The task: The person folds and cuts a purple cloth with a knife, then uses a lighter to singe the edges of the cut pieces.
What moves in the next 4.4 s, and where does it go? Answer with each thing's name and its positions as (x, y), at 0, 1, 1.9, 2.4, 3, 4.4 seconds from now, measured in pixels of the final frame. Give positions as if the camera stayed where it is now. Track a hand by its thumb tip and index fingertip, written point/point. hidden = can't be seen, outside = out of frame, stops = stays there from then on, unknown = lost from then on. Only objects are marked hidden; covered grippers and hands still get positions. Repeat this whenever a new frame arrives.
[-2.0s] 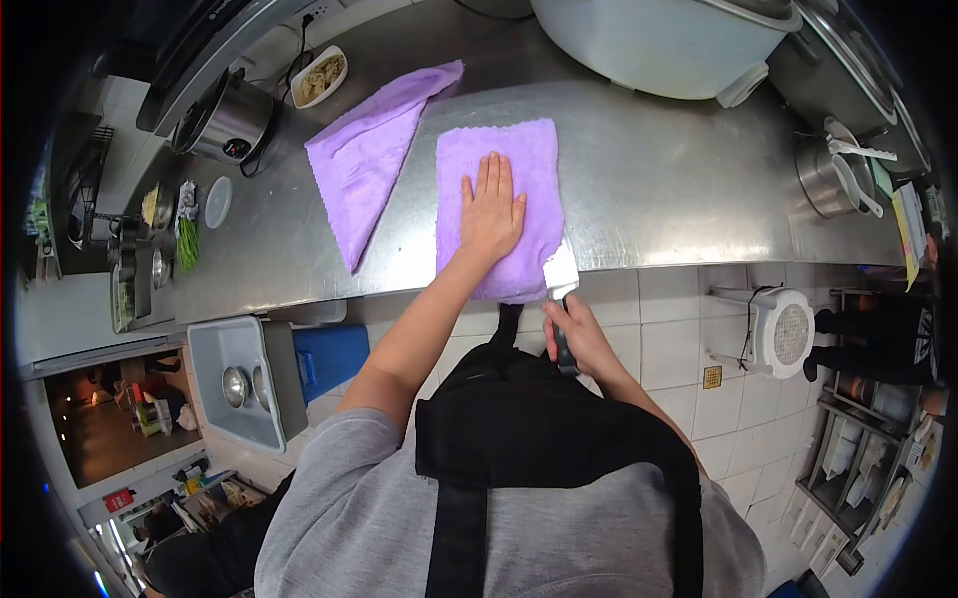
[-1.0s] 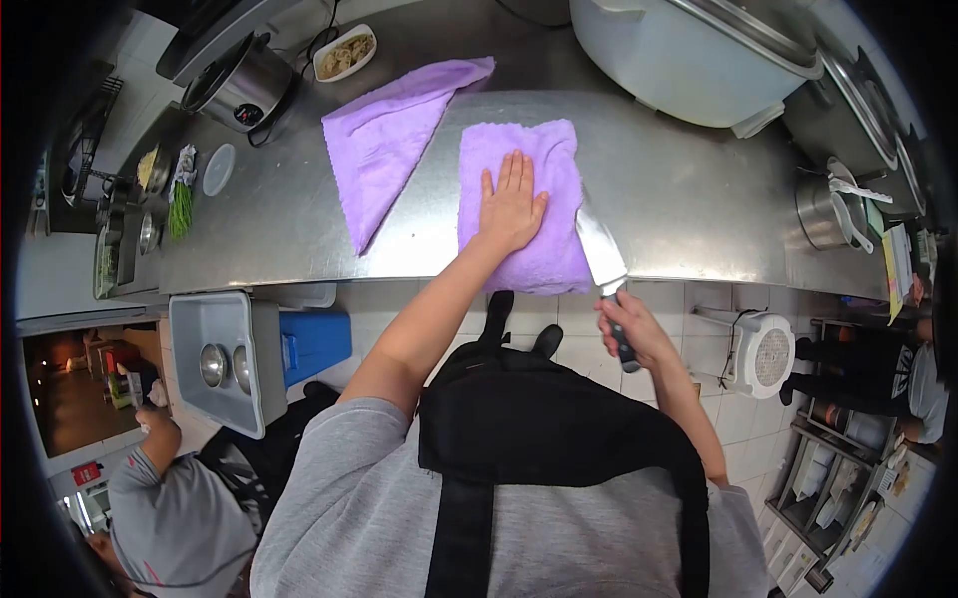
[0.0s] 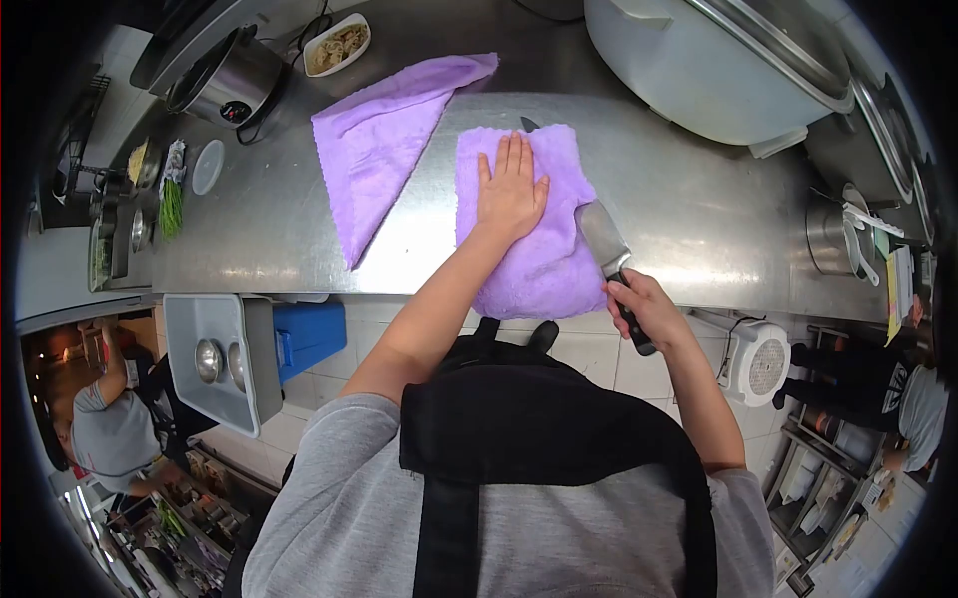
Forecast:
black-handled chef's knife: (608, 250) (602, 192) (590, 137) (557, 49) (622, 145) (634, 165)
purple cloth: (527, 221) (528, 216) (526, 216) (520, 205) (514, 192) (526, 119)
right hand: (608, 282)/(605, 292) (615, 219)/(614, 230) (608, 163)/(613, 177) (559, 74)/(572, 90) (656, 202)/(666, 193) (679, 142)/(697, 130)

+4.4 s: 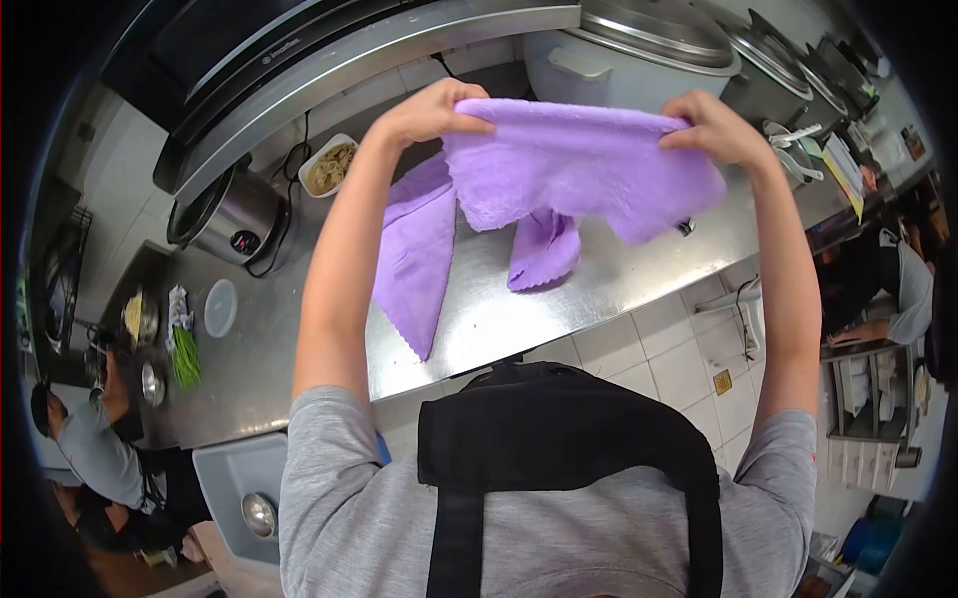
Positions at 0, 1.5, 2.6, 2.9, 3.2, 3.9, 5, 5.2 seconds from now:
purple cloth: (581, 161) (455, 84) (473, 158) stops
purple cloth: (415, 251) (415, 251) (419, 253) (481, 295) (502, 309) (469, 145) (495, 282) (494, 285)
left hand: (489, 132)/(490, 124) (358, 308)/(350, 298) (502, 279)/(499, 257) (524, 363)/(518, 346) (445, 334)/(428, 317) (277, 125)/(272, 122) (410, 298)/(396, 289) (416, 327)/(385, 313)
right hand: (666, 146)/(671, 134) (489, 110)/(472, 105) (504, 243)/(479, 233) (583, 283)/(571, 264) (537, 273)/(525, 261) (604, 29)/(599, 29) (560, 216)/(558, 216) (570, 224)/(568, 222)

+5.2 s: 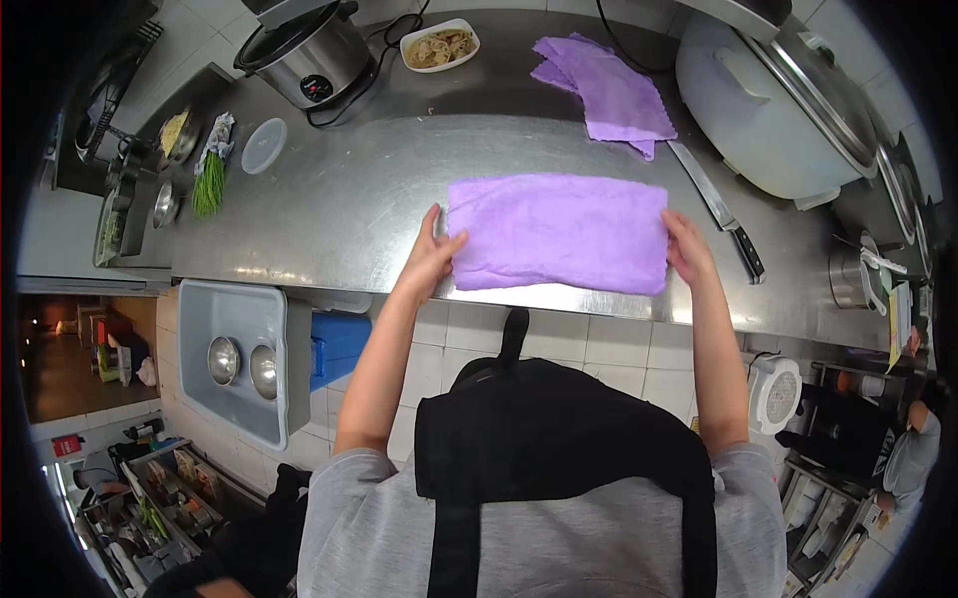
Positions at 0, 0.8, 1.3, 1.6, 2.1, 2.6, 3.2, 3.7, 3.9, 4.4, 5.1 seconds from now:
purple cloth: (557, 232) (558, 249) (562, 250) (562, 251) (569, 249) (567, 250) (568, 250) (570, 127) (568, 148) (512, 205) (507, 219)
left hand: (464, 238)/(437, 210) (462, 217)/(429, 189) (469, 198)/(464, 199) (481, 202)/(478, 189) (494, 202)/(494, 181) (474, 210)/(471, 197) (476, 196)/(468, 191) (410, 115)/(413, 117) (410, 122)/(413, 125) (465, 284)/(469, 288) (526, 195)/(527, 165)
right hand: (660, 214)/(657, 210) (658, 215)/(671, 199) (665, 221)/(669, 217) (649, 211)/(656, 206) (664, 206)/(667, 193) (666, 218)/(669, 210) (661, 211)/(661, 206) (719, 135)/(712, 131) (715, 120)/(713, 116) (521, 71)/(526, 42) (565, 297)/(579, 273)

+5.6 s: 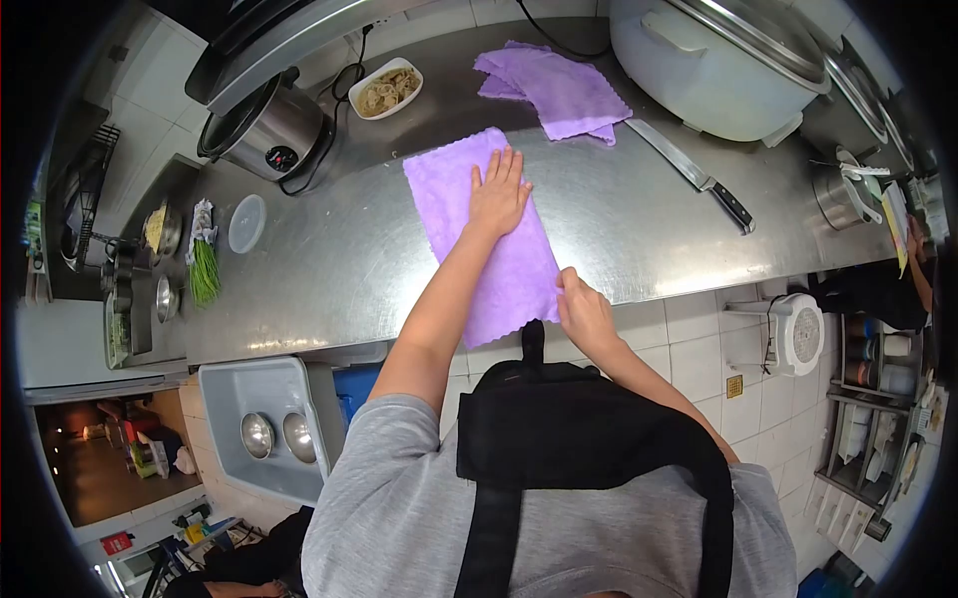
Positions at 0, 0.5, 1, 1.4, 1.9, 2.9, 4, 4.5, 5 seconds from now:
black-handled chef's knife: (693, 172) (691, 170) (708, 204) (687, 354) (587, 410) (574, 389) (592, 395) (579, 375) (577, 377)
left hand: (529, 186)/(517, 154) (558, 259)/(545, 209) (548, 320)/(550, 299) (550, 311)/(545, 303) (549, 297)/(542, 293) (556, 303)/(548, 301) (542, 298)/(545, 292) (537, 308)/(540, 304) (534, 311)/(539, 307)
right hand: (555, 297)/(564, 280) (747, 197)/(752, 173) (738, 259)/(740, 254) (664, 427)/(663, 410) (591, 476)/(592, 476) (575, 438)/(566, 440) (595, 454)/(586, 456) (580, 423)/(568, 428) (579, 428)/(567, 433)

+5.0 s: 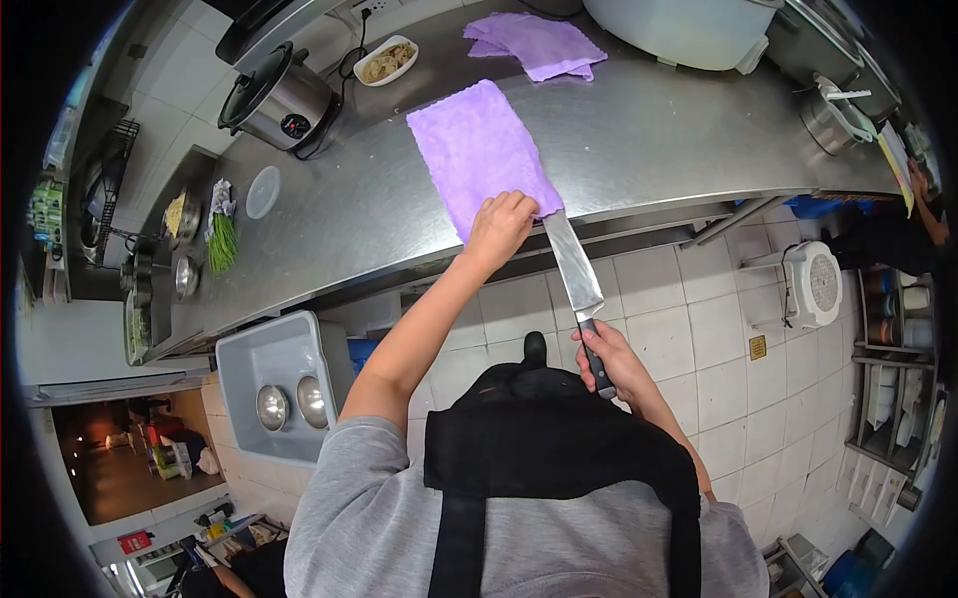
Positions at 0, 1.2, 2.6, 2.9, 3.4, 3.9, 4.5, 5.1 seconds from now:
black-handled chef's knife: (579, 280) (589, 288) (563, 229) (579, 225) (633, 248) (617, 253) (620, 259) (609, 261)
left hand: (529, 218)/(533, 211) (567, 194)/(569, 194) (531, 171)/(501, 150) (540, 169)/(498, 149) (543, 170)/(496, 146) (534, 166)/(496, 142) (546, 219)/(547, 199) (537, 228)/(542, 218)
right hand: (586, 330)/(574, 340) (593, 345)/(592, 352) (548, 247)/(549, 254) (579, 239)/(577, 255) (668, 289)/(664, 303) (643, 297)/(643, 314) (644, 301)/(642, 319) (628, 295)/(628, 311)

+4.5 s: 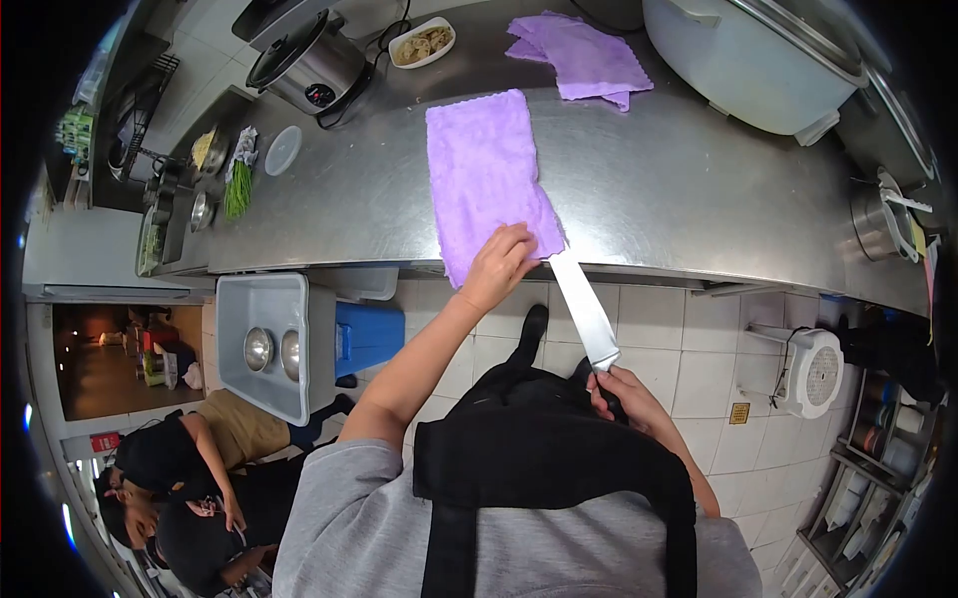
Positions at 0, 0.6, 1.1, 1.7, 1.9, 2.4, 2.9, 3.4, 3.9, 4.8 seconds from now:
black-handled chef's knife: (590, 320) (577, 319) (554, 299) (560, 276) (562, 270) (600, 296) (585, 294) (574, 249) (589, 257) (567, 220)
purple cloth: (489, 181) (484, 183) (484, 184) (498, 192) (498, 191) (500, 197) (500, 196) (500, 196) (499, 196) (501, 187)
left hand: (528, 256)/(533, 237) (516, 264)/(522, 257) (510, 268)/(514, 260) (539, 222)/(537, 193) (549, 207)/(520, 173) (552, 208)/(519, 173) unknown
right hand: (599, 370)/(592, 385) (585, 358)/(580, 374) (548, 335)/(544, 345) (539, 296)/(533, 300) (534, 290)/(536, 294) (601, 353)/(605, 364) (577, 346)/(581, 353) (564, 280)/(574, 289) (591, 304)/(589, 301) (548, 245)/(557, 253)

